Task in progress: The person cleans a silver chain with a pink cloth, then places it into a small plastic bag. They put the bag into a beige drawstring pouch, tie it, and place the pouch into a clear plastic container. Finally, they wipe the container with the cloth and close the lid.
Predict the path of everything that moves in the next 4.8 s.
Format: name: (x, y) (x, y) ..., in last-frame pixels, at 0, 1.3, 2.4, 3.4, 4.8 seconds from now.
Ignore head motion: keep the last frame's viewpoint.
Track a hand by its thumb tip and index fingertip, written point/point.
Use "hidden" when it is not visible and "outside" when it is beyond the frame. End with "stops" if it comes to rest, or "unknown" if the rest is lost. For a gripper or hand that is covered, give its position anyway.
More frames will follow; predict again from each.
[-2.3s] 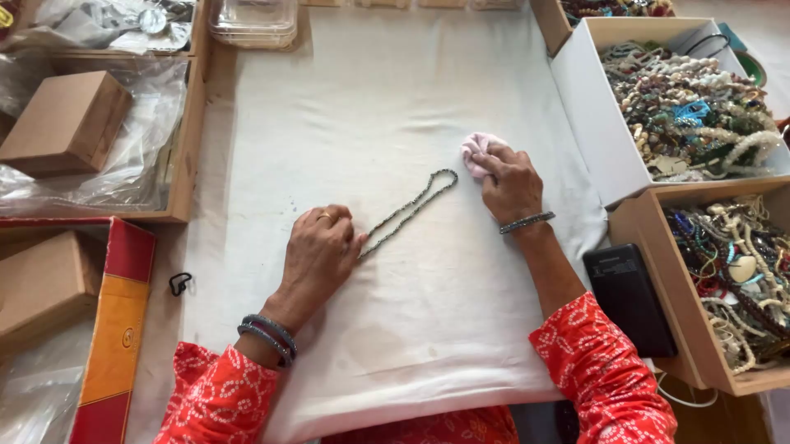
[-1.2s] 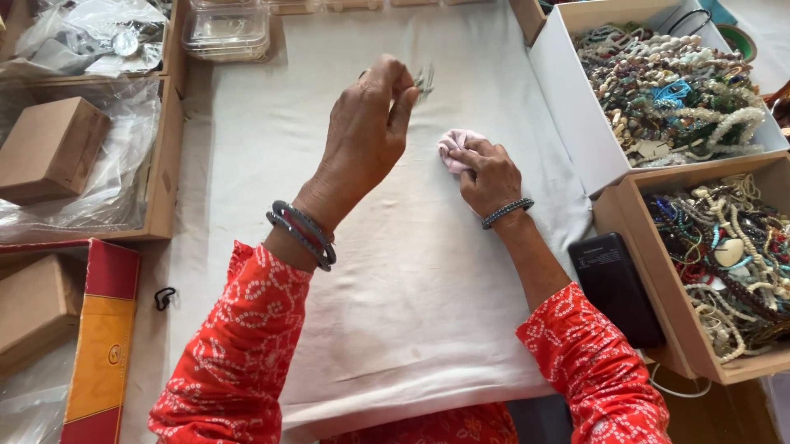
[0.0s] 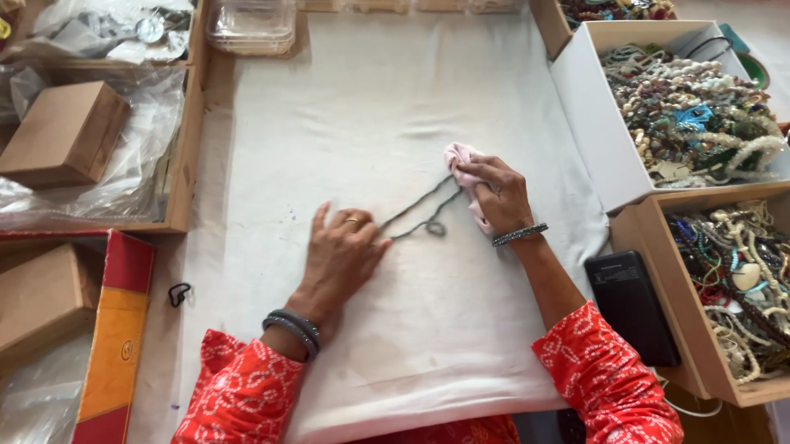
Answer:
dark silver beaded chain: (423, 212) (416, 193) (417, 220) (435, 205) (428, 185)
pink cloth: (465, 169) (484, 159) (486, 160) (498, 154) (473, 139)
left hand: (388, 241)/(378, 235) (385, 254)/(383, 231) (373, 267)/(356, 267) (398, 215)/(396, 214) (411, 236)/(409, 214)
right hand: (480, 181)/(460, 163) (494, 162)/(483, 146) (487, 178)/(477, 162) (512, 171)/(494, 158) (492, 161)/(468, 147)

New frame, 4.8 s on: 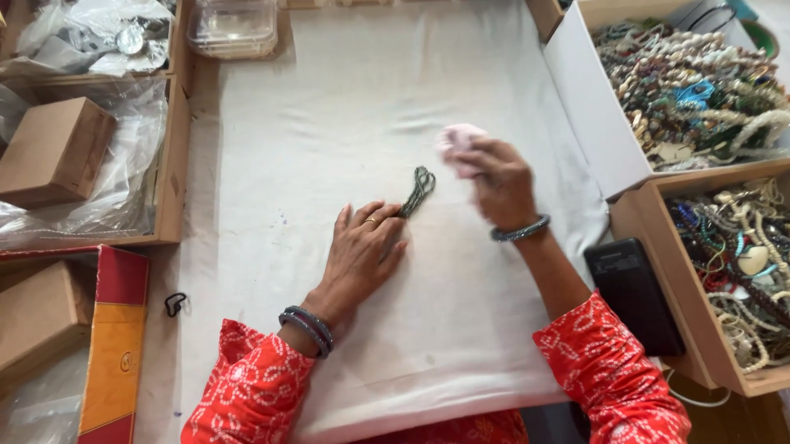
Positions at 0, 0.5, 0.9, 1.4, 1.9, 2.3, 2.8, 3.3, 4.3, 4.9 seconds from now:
dark silver beaded chain: (417, 194) (421, 216) (414, 213) (433, 206) (406, 200) (426, 207) (410, 213) (401, 213) (455, 178) (415, 225)
pink cloth: (460, 147) (439, 181) (481, 166) (480, 167) (479, 164) (479, 163) (464, 173) (484, 166) (491, 163) (440, 191)
left hand: (402, 244)/(400, 223) (399, 247)/(399, 232) (368, 228)/(359, 229) (423, 220)/(418, 206) (447, 119)/(441, 118) (376, 255)/(376, 237) (372, 251)/(367, 247) (348, 254)/(341, 250) (440, 180)/(446, 157) (399, 257)/(400, 229)
right hand: (480, 168)/(455, 155) (451, 198)/(437, 185) (498, 184)/(481, 169) (491, 186)/(474, 169) (489, 186)/(472, 172) (491, 183)/(472, 169) (470, 192)/(451, 177) (486, 185)/(478, 167) (503, 182)/(487, 166) (448, 209)/(427, 196)

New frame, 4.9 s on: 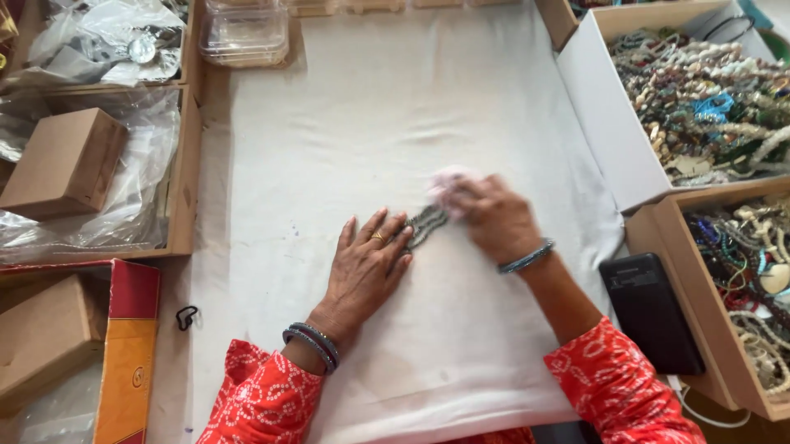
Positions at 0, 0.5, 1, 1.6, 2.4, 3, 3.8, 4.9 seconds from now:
dark silver beaded chain: (425, 224) (431, 217) (434, 221) (425, 239) (432, 230) (426, 220) (434, 218) (366, 223)
pink cloth: (451, 189) (481, 181) (494, 174) (427, 201) (449, 187) (478, 176) (500, 165) (502, 204)
left hand: (408, 257)/(409, 228) (405, 258)/(407, 228) (392, 244)/(389, 231) (422, 264)/(418, 237) (422, 267)/(416, 237) (406, 260)/(403, 255) (420, 227)/(408, 212) (416, 216)/(416, 211)
right hand: (459, 207)/(437, 194) (484, 200)/(474, 186) (506, 195)/(493, 180) (450, 223)/(425, 210) (475, 207)/(447, 194) (476, 202)/(470, 192) (511, 186)/(493, 171) (510, 231)/(498, 223)

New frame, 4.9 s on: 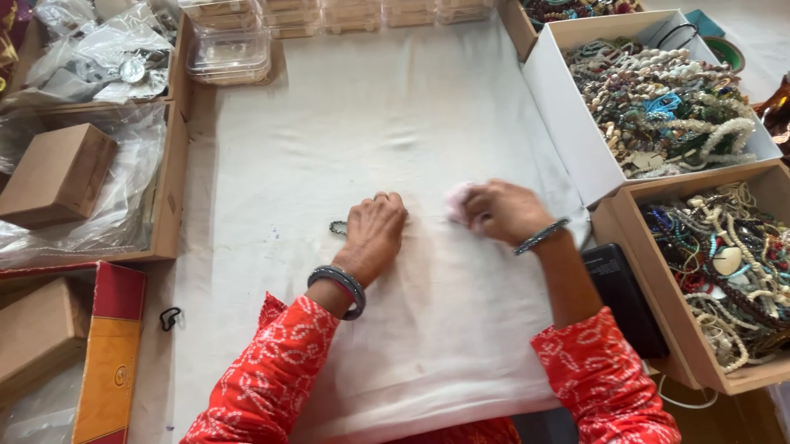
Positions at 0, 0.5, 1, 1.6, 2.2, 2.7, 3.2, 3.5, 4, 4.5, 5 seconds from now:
dark silver beaded chain: (341, 228) (406, 186) (400, 193) (384, 232) (420, 202) (402, 208) (384, 227) (382, 235) (399, 225) (399, 239) (404, 241)
pink cloth: (463, 203) (489, 180) (362, 229) (410, 197) (501, 171) (504, 174) (505, 179) (517, 200) stops
left hand: (388, 219)/(388, 215) (369, 206)/(372, 167) (358, 269)/(359, 263) (360, 274)/(352, 270) (412, 235)/(400, 221) (389, 208)/(383, 209) (386, 204)/(390, 189) (406, 208)/(413, 193) (322, 198)/(344, 180) (379, 218)/(386, 190) (386, 223)/(404, 209)
right hand: (478, 230)/(466, 223) (503, 186)/(495, 196) (396, 241)/(367, 243) (424, 202)/(405, 191) (505, 192)/(498, 172) (508, 196)/(499, 176) (505, 198)/(503, 175) (397, 228)/(393, 194) (447, 224)/(443, 218) (411, 225)/(410, 218) (423, 211)/(421, 205)

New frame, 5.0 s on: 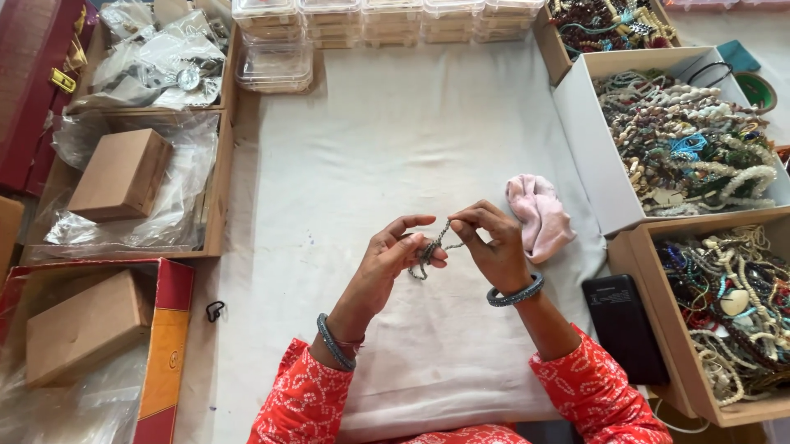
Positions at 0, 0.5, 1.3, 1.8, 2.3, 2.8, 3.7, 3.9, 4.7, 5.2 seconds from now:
dark silver beaded chain: (431, 250) (403, 224) (415, 226) (427, 245) (425, 249) (415, 229) (418, 245) (416, 242) (425, 247) (423, 229)
left hand: (417, 233)/(434, 221) (370, 218)/(381, 184) (372, 228)/(392, 189) (417, 246)/(413, 207) (430, 255)/(432, 224) (391, 232)/(396, 199) (428, 254)/(425, 226) (419, 251)/(418, 224) (425, 255)/(424, 227) (420, 231)/(419, 220)
right hand: (451, 224)/(450, 218) (432, 248)/(430, 236) (431, 246)/(429, 231) (438, 243)/(435, 231) (440, 241)/(438, 227) (425, 256)/(423, 242) (435, 248)/(430, 225) (426, 252)/(420, 227) (428, 256)/(422, 235) (429, 235)/(428, 219)

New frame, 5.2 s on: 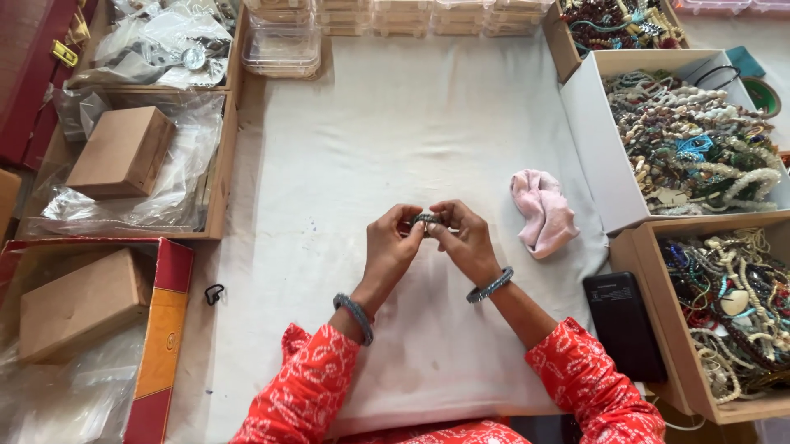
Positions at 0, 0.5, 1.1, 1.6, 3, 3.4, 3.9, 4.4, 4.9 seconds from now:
dark silver beaded chain: (425, 220) (425, 208) (422, 205) (424, 204) stops
small clear plastic bag: hidden hidden hidden hidden hidden (93, 397) (145, 328) (391, 244) (408, 228)
left hand: (422, 221)/(421, 210) (409, 205)/(406, 191) (413, 216)/(407, 194) (428, 237)/(416, 198) outside/(24, 437) (87, 389)/(83, 381) (90, 345)/(108, 334) (378, 229)/(384, 234) (407, 249)/(410, 241)
right hand: (430, 226)/(430, 210) (440, 201)/(443, 186) (434, 212)/(433, 193) (439, 215)/(428, 198) (449, 219)/(446, 211) (448, 218)/(445, 212) (446, 220)/(440, 209) (413, 247)/(403, 219) (428, 231)/(422, 229)

